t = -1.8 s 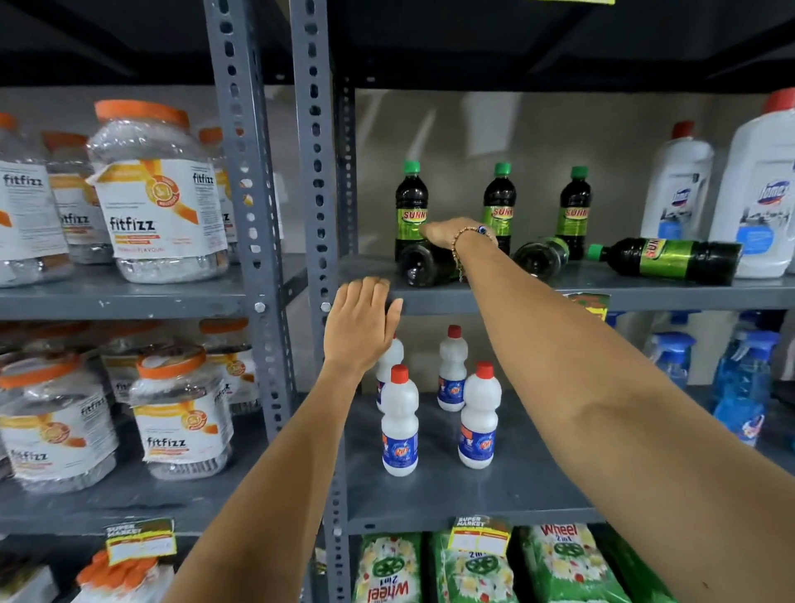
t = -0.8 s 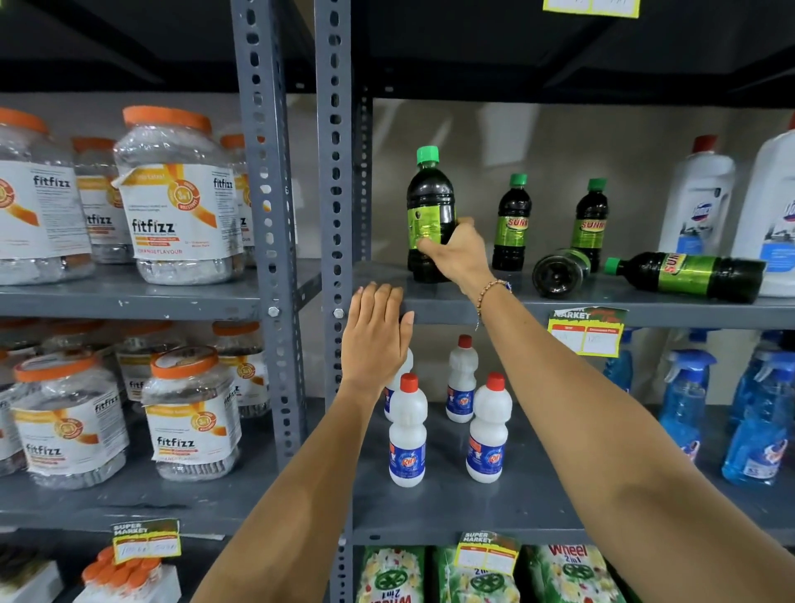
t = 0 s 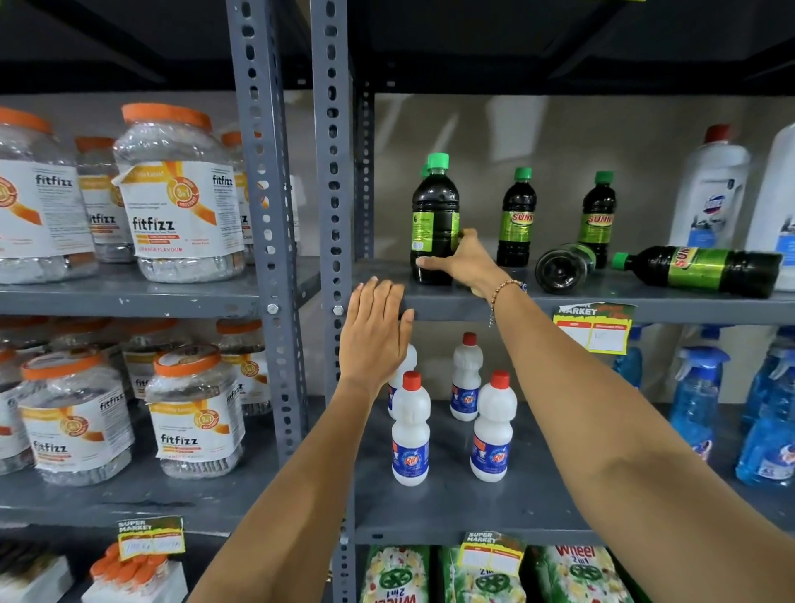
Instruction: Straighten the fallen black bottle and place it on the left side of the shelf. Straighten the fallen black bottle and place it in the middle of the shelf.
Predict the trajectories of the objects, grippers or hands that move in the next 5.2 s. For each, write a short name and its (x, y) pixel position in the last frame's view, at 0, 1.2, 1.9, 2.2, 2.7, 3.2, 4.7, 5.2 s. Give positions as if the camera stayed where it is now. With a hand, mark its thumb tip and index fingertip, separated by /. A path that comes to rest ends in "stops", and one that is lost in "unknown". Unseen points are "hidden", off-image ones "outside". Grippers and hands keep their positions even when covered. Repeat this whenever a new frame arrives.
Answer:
left hand: (404, 308)/(390, 290) (405, 307)/(390, 290) (405, 307)/(392, 289) (405, 309)/(391, 292) (424, 255)/(390, 236) (431, 267)/(415, 250) (526, 317)/(503, 292) (526, 312)/(498, 296)
right hand: (417, 264)/(451, 239) (417, 270)/(425, 255) (421, 282)/(432, 259) (414, 279)/(447, 250) (441, 265)/(455, 249) (443, 268)/(449, 254) (561, 260)/(597, 254) (584, 262)/(593, 259)

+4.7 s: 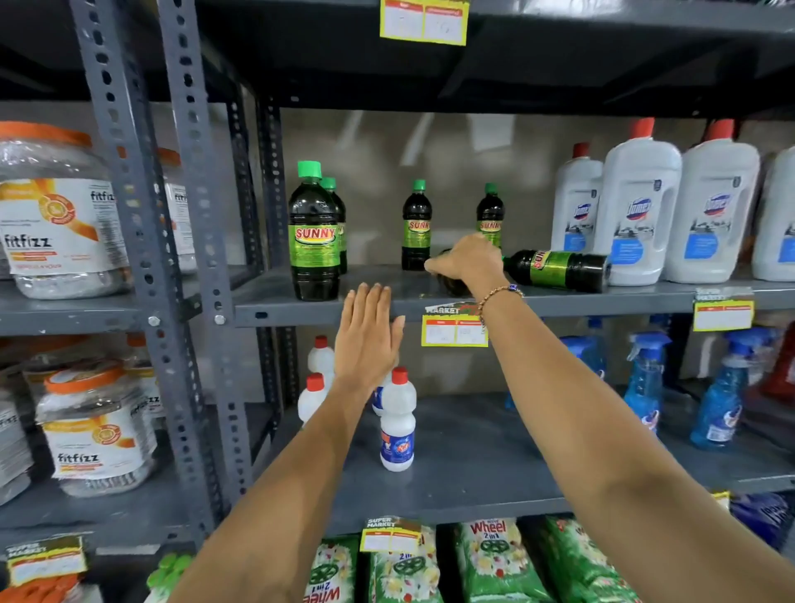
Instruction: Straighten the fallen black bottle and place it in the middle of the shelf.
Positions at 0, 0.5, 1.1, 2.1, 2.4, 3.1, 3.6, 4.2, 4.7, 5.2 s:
black bottle with green cap: (455, 276) (467, 276) (424, 233) (425, 231) (423, 231) (422, 231) (422, 230) (422, 233) (426, 231) (433, 233)
left hand: (397, 317)/(380, 295) (398, 312)/(377, 299) (396, 315)/(377, 296) (396, 315)/(379, 294) (395, 315)/(379, 295) (395, 315)/(379, 296) (395, 315)/(380, 295) (416, 258)/(382, 226) (420, 277)/(411, 270) (428, 281)/(417, 266)
right hand: (427, 265)/(463, 258) (453, 265)/(465, 262) (405, 249)/(430, 236) (408, 271)/(434, 246) (409, 270)/(435, 248) (408, 271)/(435, 249) (405, 273)/(430, 253) (434, 267)/(450, 255) (432, 272)/(438, 258) (441, 277)/(442, 261)

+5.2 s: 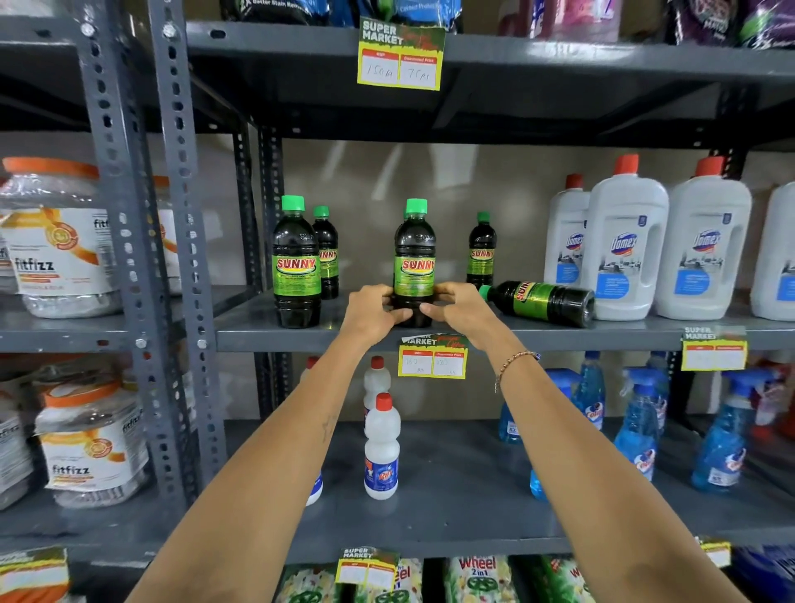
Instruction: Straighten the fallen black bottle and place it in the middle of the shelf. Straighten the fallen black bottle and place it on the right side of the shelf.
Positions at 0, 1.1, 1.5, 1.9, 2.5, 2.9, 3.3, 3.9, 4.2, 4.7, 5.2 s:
black bottle with green cap: (538, 301) (527, 300) (531, 302) (523, 304) (517, 264) (517, 263) (515, 262) (509, 262) stops
left hand: (408, 313)/(399, 297) (494, 335)/(479, 315) (495, 342)/(472, 323) (493, 339)/(469, 332) (489, 339)/(471, 327) stops
right hand: (421, 309)/(425, 292) (550, 280)/(552, 285) (560, 275)/(564, 285) (527, 293)/(534, 294) (507, 280)/(514, 274) (496, 280)/(531, 265) (500, 297)/(524, 275) (494, 303)/(529, 276) (491, 301)/(525, 279) (493, 304)/(522, 283) (486, 306)/(516, 290)

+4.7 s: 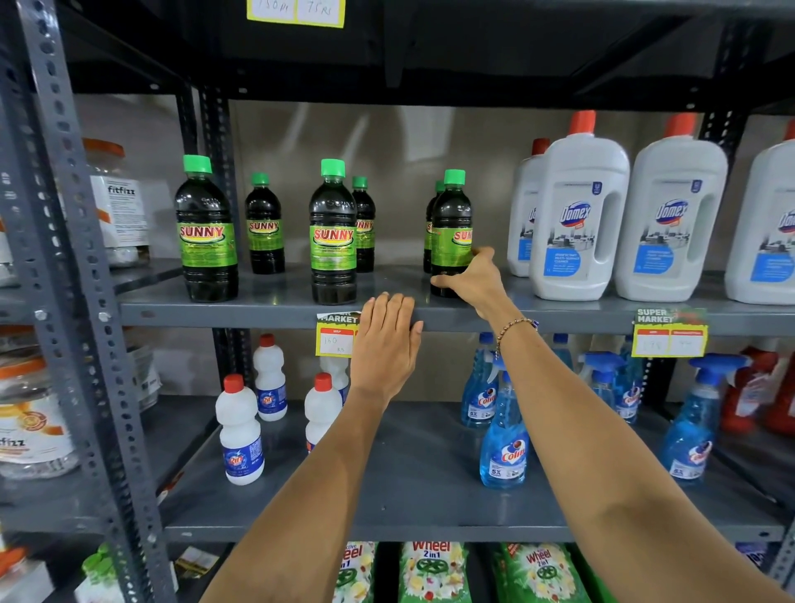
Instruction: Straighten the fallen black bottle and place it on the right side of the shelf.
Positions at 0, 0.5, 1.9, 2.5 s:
left hand: (414, 320)/(403, 303) (415, 320)/(403, 302) (447, 282)/(431, 285) (444, 286)/(431, 289)
right hand: (431, 281)/(468, 258) (423, 282)/(463, 265) (463, 280)/(466, 269) (463, 284)/(466, 273)

